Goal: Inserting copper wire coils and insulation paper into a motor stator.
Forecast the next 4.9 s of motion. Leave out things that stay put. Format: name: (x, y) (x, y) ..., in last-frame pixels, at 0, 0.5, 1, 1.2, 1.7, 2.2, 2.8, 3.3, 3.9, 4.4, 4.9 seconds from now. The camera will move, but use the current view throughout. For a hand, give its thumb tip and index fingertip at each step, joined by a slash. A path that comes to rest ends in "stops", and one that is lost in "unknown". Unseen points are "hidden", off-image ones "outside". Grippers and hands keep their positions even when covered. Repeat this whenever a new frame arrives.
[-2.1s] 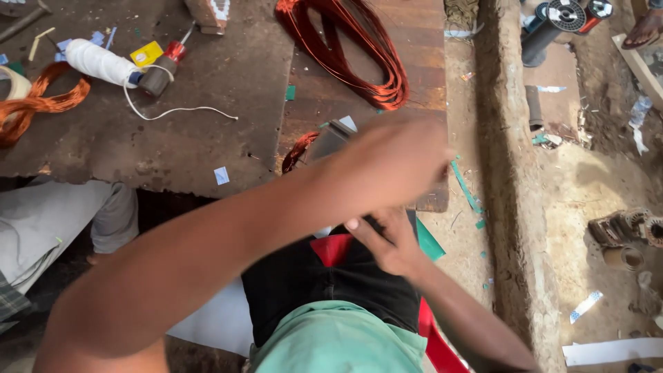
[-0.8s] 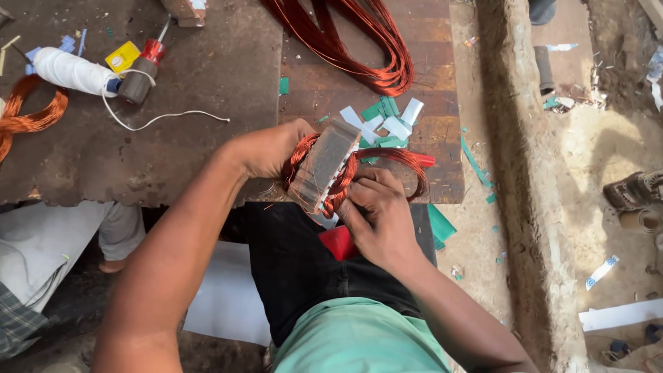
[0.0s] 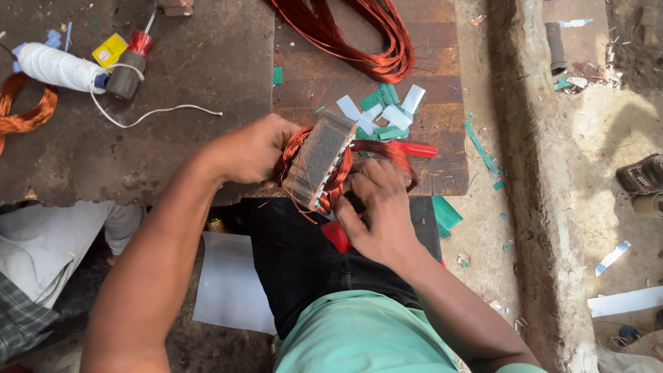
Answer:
small copper wire coil: (392, 154) (392, 152) (374, 157) (371, 158) (370, 159) (372, 162) (369, 192) (351, 208) (353, 223) (348, 214) (352, 215)
left hand: (305, 169)/(317, 169) (307, 176)/(315, 166) (290, 163)/(295, 155) (293, 161)/(293, 153) (287, 162)/(298, 152) (293, 161)/(299, 147) (304, 129)/(306, 152) (306, 156)/(322, 160) (304, 162)/(319, 146) (304, 163)/(315, 146) (292, 153)/(302, 140)
right hand: (340, 203)/(348, 195) (341, 202)/(346, 196) (334, 205)/(341, 198) (332, 202)/(338, 197) (332, 200)/(333, 194) (332, 210)/(329, 202) (378, 219)/(381, 171) (361, 200)/(359, 176) (358, 190)/(351, 174) (355, 178)/(353, 169) (359, 186)/(351, 168)

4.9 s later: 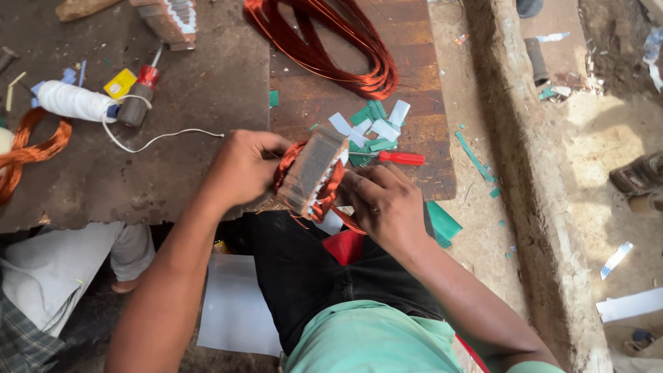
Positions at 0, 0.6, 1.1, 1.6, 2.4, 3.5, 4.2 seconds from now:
steel motor stator with copper windings: (312, 172) (309, 169) (312, 163) (312, 165) (272, 209) (285, 171) (296, 176)
small copper wire coil: (347, 218) (348, 212) (336, 185) (354, 219) (339, 161) (339, 170) (326, 180)
left hand: (288, 163)/(297, 151) (295, 165)/(299, 153) (295, 172)/(307, 159) (320, 148)/(335, 132) (302, 180)/(276, 153) (293, 131)/(302, 135) (296, 178)/(306, 172)
right hand: (352, 190)/(344, 173) (354, 204)/(351, 186) (337, 212)/(327, 199) (360, 186)/(356, 169) (414, 162)/(353, 154) (356, 181)/(335, 191) (324, 211)/(328, 207)

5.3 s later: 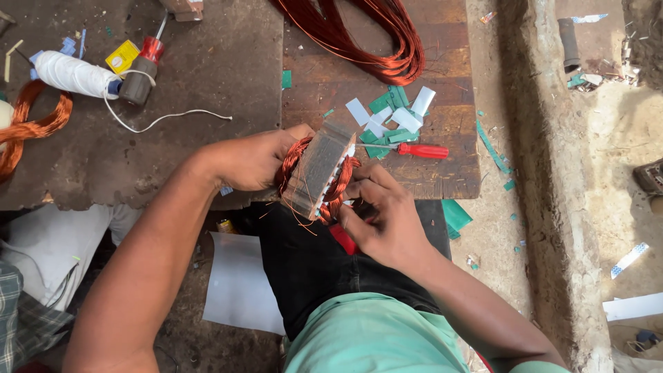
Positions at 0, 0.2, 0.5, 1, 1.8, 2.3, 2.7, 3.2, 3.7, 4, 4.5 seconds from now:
left hand: (311, 185)/(330, 163) (308, 187)/(328, 164) (310, 183)/(324, 157) (304, 180)/(321, 153) (304, 190)/(326, 163) (305, 188)/(324, 162) (302, 183)/(317, 164) (304, 176)/(308, 164) (302, 172)/(291, 163) (296, 176)/(292, 164) (296, 171)/(297, 161)
right hand: (343, 212)/(344, 198) (344, 215)/(347, 198) (340, 218)/(341, 201) (344, 206)/(350, 195) (342, 205)/(346, 202) (338, 209)/(344, 207) (339, 211)/(342, 207) (352, 219)/(339, 209) (335, 218)/(336, 202) (334, 213)/(338, 198) (339, 215)/(333, 207)

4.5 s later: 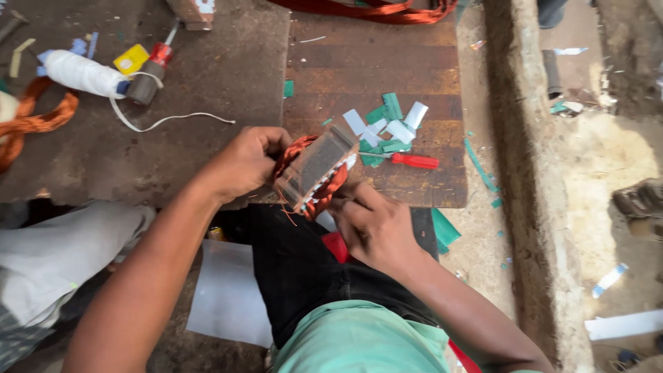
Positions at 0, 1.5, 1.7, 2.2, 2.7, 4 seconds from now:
white insulation paper strip: hidden (405, 202) (376, 223) (351, 247) (351, 251) (330, 207)
left hand: (295, 172)/(296, 163) (279, 158)/(284, 146) (276, 178)/(264, 161) (342, 262)/(341, 248) (341, 259)/(342, 246) (303, 209)/(291, 189)
right hand: (335, 215)/(329, 207) (407, 210)/(407, 200) (390, 227)/(388, 220) (360, 265)/(357, 251) (362, 258)/(363, 247) (338, 201)/(336, 202)

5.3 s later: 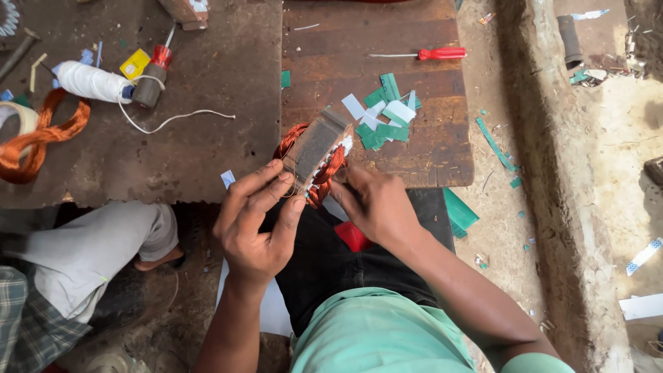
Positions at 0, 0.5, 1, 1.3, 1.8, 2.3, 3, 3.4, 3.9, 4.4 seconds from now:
left hand: (300, 195)/(284, 176) (294, 182)/(292, 162) (318, 182)/(289, 152) (324, 182)/(306, 164) (306, 135)/(317, 115) (304, 148)/(315, 114) (306, 140)/(317, 117) (310, 149)/(321, 121) (299, 146)/(308, 151) (307, 149)/(304, 161)
right hand: (334, 190)/(341, 184) (329, 199)/(334, 194) (341, 167)/(357, 157) (345, 176)/(343, 153) (360, 157)/(362, 140) (349, 155)/(338, 147) (345, 154)/(344, 148) (347, 163)/(356, 166) (348, 171)/(341, 154) (342, 183)/(339, 164)

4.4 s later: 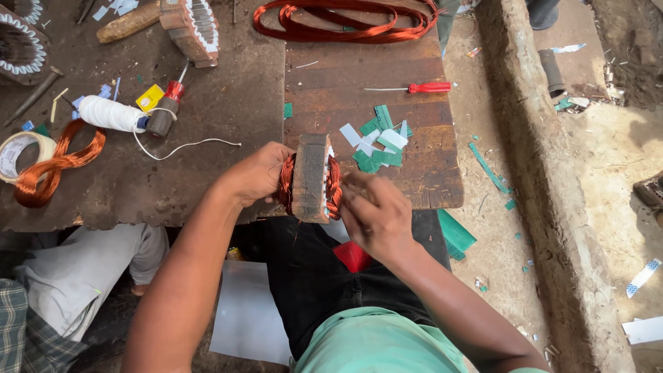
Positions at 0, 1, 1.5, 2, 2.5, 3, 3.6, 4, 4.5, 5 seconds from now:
left hand: (310, 173)/(308, 185) (303, 185)/(305, 169) (310, 188)/(315, 159) (311, 190)/(317, 160) (311, 184)/(305, 146) (309, 186)/(310, 146) (314, 179)/(317, 149) (311, 166)/(314, 146) (308, 160)/(313, 144) (313, 173)/(318, 149)
right hand: (344, 204)/(339, 187) (353, 185)/(349, 172) (358, 188)/(349, 172) (356, 181)/(350, 173) (346, 172)/(358, 177) (346, 173)/(356, 182) (346, 174)/(351, 174) (346, 174)/(349, 176) (344, 174)/(348, 177) (347, 178)/(360, 184)

